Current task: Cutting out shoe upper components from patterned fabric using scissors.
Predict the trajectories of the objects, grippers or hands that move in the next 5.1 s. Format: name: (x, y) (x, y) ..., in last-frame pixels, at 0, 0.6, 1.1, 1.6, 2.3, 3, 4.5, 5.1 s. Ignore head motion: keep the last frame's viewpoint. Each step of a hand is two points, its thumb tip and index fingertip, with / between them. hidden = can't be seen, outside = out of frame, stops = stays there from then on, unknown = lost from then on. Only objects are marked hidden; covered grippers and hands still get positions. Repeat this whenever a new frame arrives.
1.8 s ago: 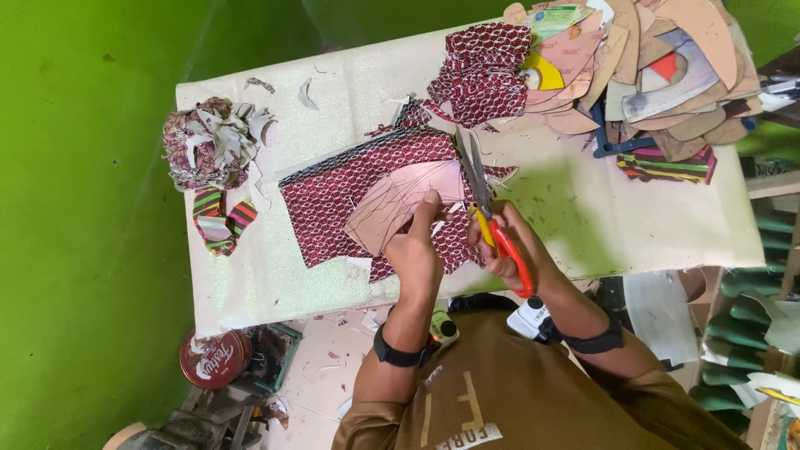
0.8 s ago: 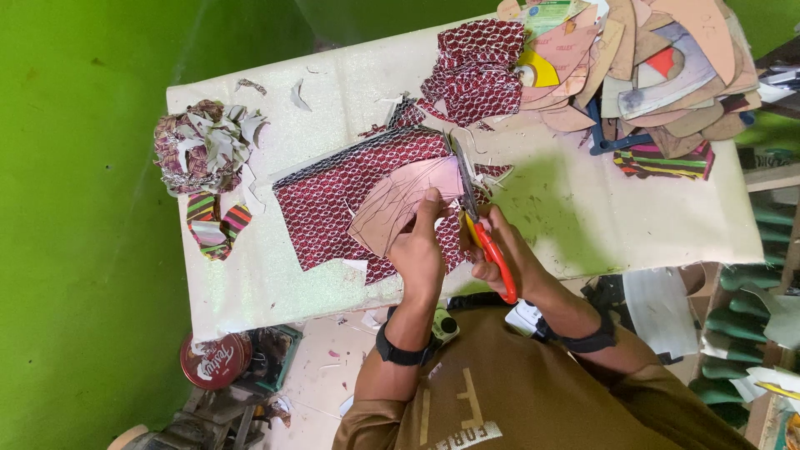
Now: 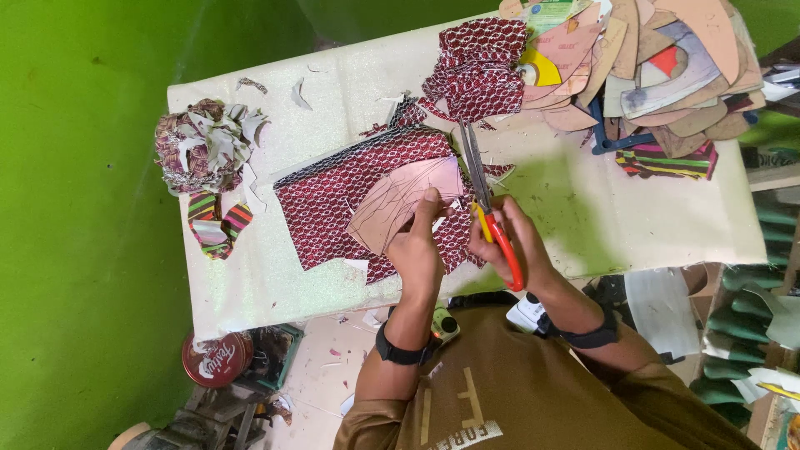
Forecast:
scissors with red and yellow handles: (485, 209) (469, 230) (468, 223) (463, 225) (457, 227) stops
curved pink pattern template: (401, 195) (375, 203) (367, 199) (368, 203) (397, 208) (417, 186) (323, 256) (346, 247)
small curved maroon fabric piece: hidden hidden (321, 207) (404, 201) (451, 175) (518, 49) hidden hidden
left hand: (429, 195)/(435, 194) (389, 196)/(395, 194) (378, 204)/(377, 201) (373, 214)/(370, 200) (397, 221)/(394, 202) (418, 190)/(411, 184) (315, 264)/(316, 260) (277, 281)/(270, 268)
right hand: (473, 246)/(480, 219) (472, 238)/(478, 214) (440, 232)/(437, 208) (427, 208)/(420, 200) (471, 178)/(474, 166) (557, 45)/(565, 35) (379, 272)/(377, 253) (366, 264)/(364, 258)

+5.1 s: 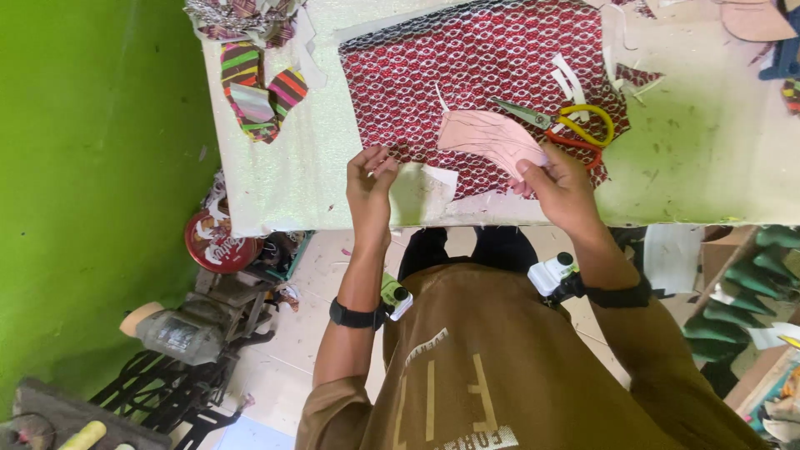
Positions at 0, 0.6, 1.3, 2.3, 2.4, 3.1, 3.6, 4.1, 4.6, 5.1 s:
curved pink pattern template: (494, 138) (481, 157) (429, 142) (398, 142) (398, 142) (399, 140) (402, 141) (401, 141) (401, 145) (402, 148)
left hand: (391, 168)/(377, 150) (375, 167)/(357, 164) (372, 161)/(380, 155) (352, 165)/(369, 154) (352, 165)/(367, 156) (381, 156)/(379, 157) (383, 150)/(382, 153) (402, 142)/(403, 143) (404, 147)/(406, 147) (405, 151)/(405, 149)
right hand: (521, 164)/(514, 156) (502, 185)/(500, 179) (461, 153)/(458, 153) (426, 141)/(432, 140) (424, 140)/(430, 130) (425, 139)/(435, 129) (428, 142)/(440, 125) (427, 144)/(439, 127) (520, 137)/(531, 125) (575, 164)/(589, 134)

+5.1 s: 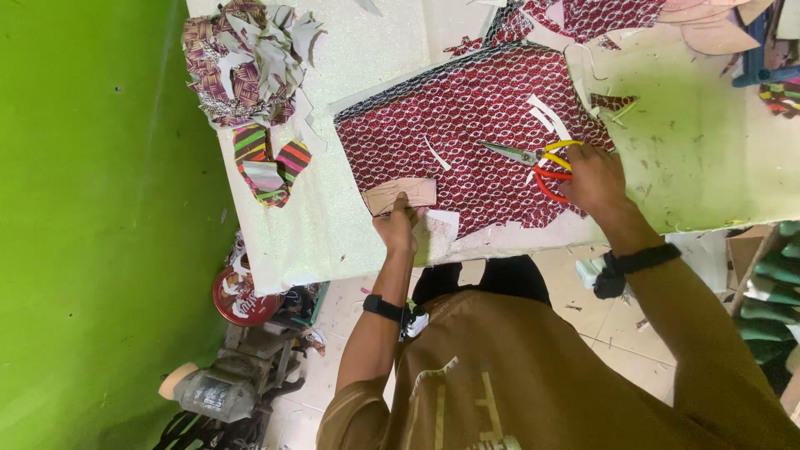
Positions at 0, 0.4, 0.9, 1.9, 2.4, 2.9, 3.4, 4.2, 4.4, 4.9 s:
scissors with red and yellow handles: (545, 162) (545, 194) (502, 198) (495, 191) (507, 185) (506, 186) (518, 242) (500, 268) (497, 262) (493, 257)
curved pink pattern template: (400, 194) (402, 195) (417, 180) (422, 199) (425, 201) (426, 208) (422, 204) (425, 208) stops
large maroon patterned fabric sheet: (468, 138) (471, 135) (484, 135) (491, 140) (487, 140) (492, 142) (498, 139) (495, 146) stops
left hand: (403, 196)/(403, 194) (404, 198)/(399, 192) (420, 184)/(416, 178) (426, 203)/(422, 195) (428, 206)/(421, 196) (455, 200)/(438, 196) (450, 199)/(437, 198) (454, 199)/(444, 197) (456, 201)/(444, 201) (458, 199)/(449, 197)
right hand: (564, 186)/(572, 157) (549, 228)/(547, 215) (478, 228)/(481, 226) (467, 202)/(459, 203) (466, 202)/(477, 200) (468, 206)/(480, 199) (523, 259)/(511, 268) (517, 279)/(486, 290) (507, 273)/(481, 282) (488, 271)/(481, 278)

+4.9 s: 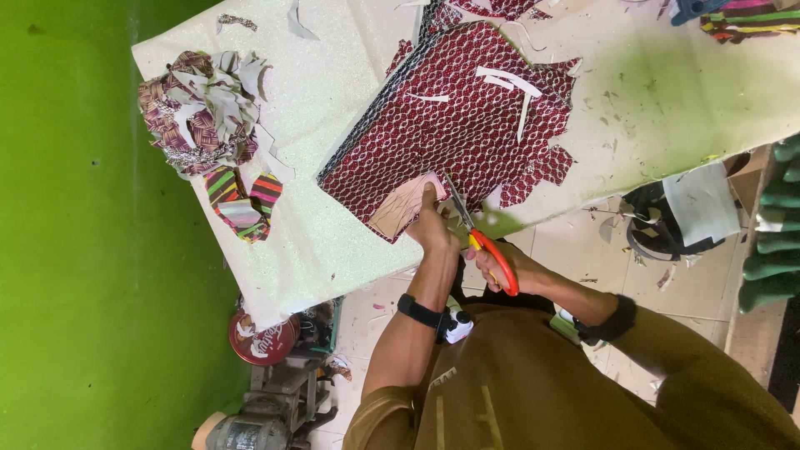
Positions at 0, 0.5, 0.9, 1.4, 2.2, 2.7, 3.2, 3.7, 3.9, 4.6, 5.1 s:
scissors with red and yellow handles: (478, 238) (482, 238) (480, 236) (476, 233) (470, 222) (464, 217) (462, 209) (467, 207) (494, 199) (502, 144) (503, 124)
curved pink pattern template: (405, 204) (407, 203) (407, 203) (405, 202) (403, 202) (403, 203) (404, 201) (395, 196) (391, 193) (389, 195) (382, 193)
large maroon patterned fabric sheet: (454, 125) (456, 124) (454, 125) (451, 125) (449, 125) (447, 125) (448, 122) (448, 119) (446, 119) (441, 113) (429, 114)
left hand: (429, 188)/(422, 188) (430, 189)/(427, 197) (429, 188)/(422, 189) (428, 187)/(421, 188) (428, 189)/(415, 193) (429, 188)/(416, 190) (432, 188)/(417, 191) (420, 183)/(410, 185) (418, 181)/(415, 183) (410, 184)/(409, 184) (401, 180)/(401, 178)
right hand: (474, 252)/(470, 260) (498, 246)/(471, 263) (501, 245)/(476, 264) (483, 238)/(472, 257) (483, 226)/(464, 249) (475, 225)/(462, 245) (475, 215)/(462, 236) (482, 208)/(467, 232) (505, 219)/(503, 223) (520, 160)/(519, 143) (527, 124)/(512, 134)

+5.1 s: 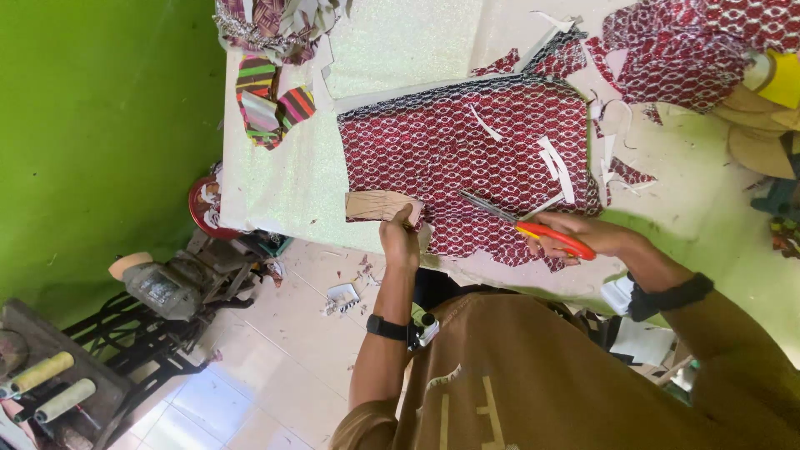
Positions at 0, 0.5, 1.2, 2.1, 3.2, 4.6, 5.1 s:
scissors with red and yellow handles: (522, 226) (497, 213) (484, 207) (468, 211) (450, 207) (477, 189) (435, 192)
curved pink pattern template: (384, 206) (392, 212) (398, 213) (396, 214) (393, 213) (397, 214) (405, 218)
left hand: (407, 207)/(408, 205) (415, 210)/(415, 210) (422, 212)/(422, 217) (419, 214)/(415, 222) (417, 214)/(416, 215) (422, 215)/(426, 213) (429, 219)/(429, 225)
right hand: (541, 243)/(524, 238) (515, 210)/(499, 227) (499, 206)/(489, 227) (481, 217)/(481, 234) (466, 206)/(473, 221) (480, 218)/(480, 203) (436, 221)/(443, 199)

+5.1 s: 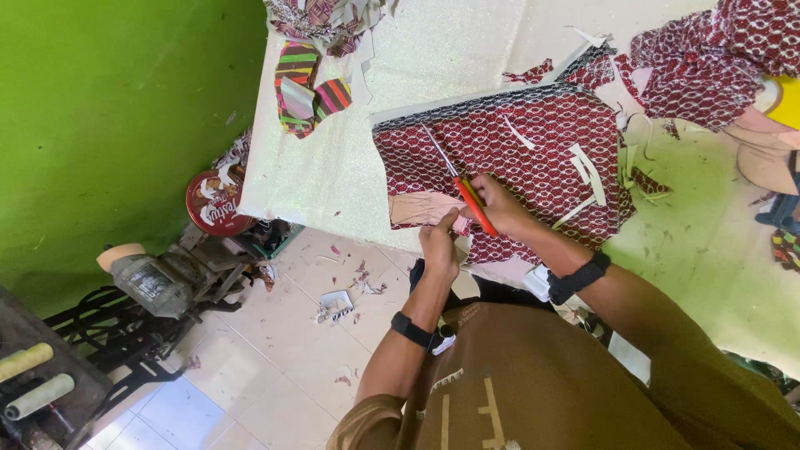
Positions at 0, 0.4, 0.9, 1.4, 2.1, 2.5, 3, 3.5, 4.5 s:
scissors with red and yellow handles: (460, 184) (457, 190) (501, 191) (499, 191) (483, 190) (474, 189) (469, 190) (460, 193) (497, 168)
curved pink pattern template: (428, 207) (429, 216) (431, 217) (434, 215) (434, 214) (435, 213) (436, 215) (440, 217) (453, 193)
left hand: (451, 211)/(450, 216) (419, 209)/(423, 207) (419, 211)/(418, 209) (422, 212)/(421, 203) (423, 209)/(422, 201) (424, 209)/(424, 202) (427, 209)/(426, 202) (433, 212)/(431, 203) (442, 186)/(443, 178)
right hand: (459, 211)/(466, 191) (460, 217)/(465, 197) (515, 196)/(502, 210) (522, 190)/(503, 203) (501, 198)/(487, 192) (493, 202)/(479, 195) (488, 206)/(482, 199) (479, 212)/(468, 198) (496, 210)/(495, 179)

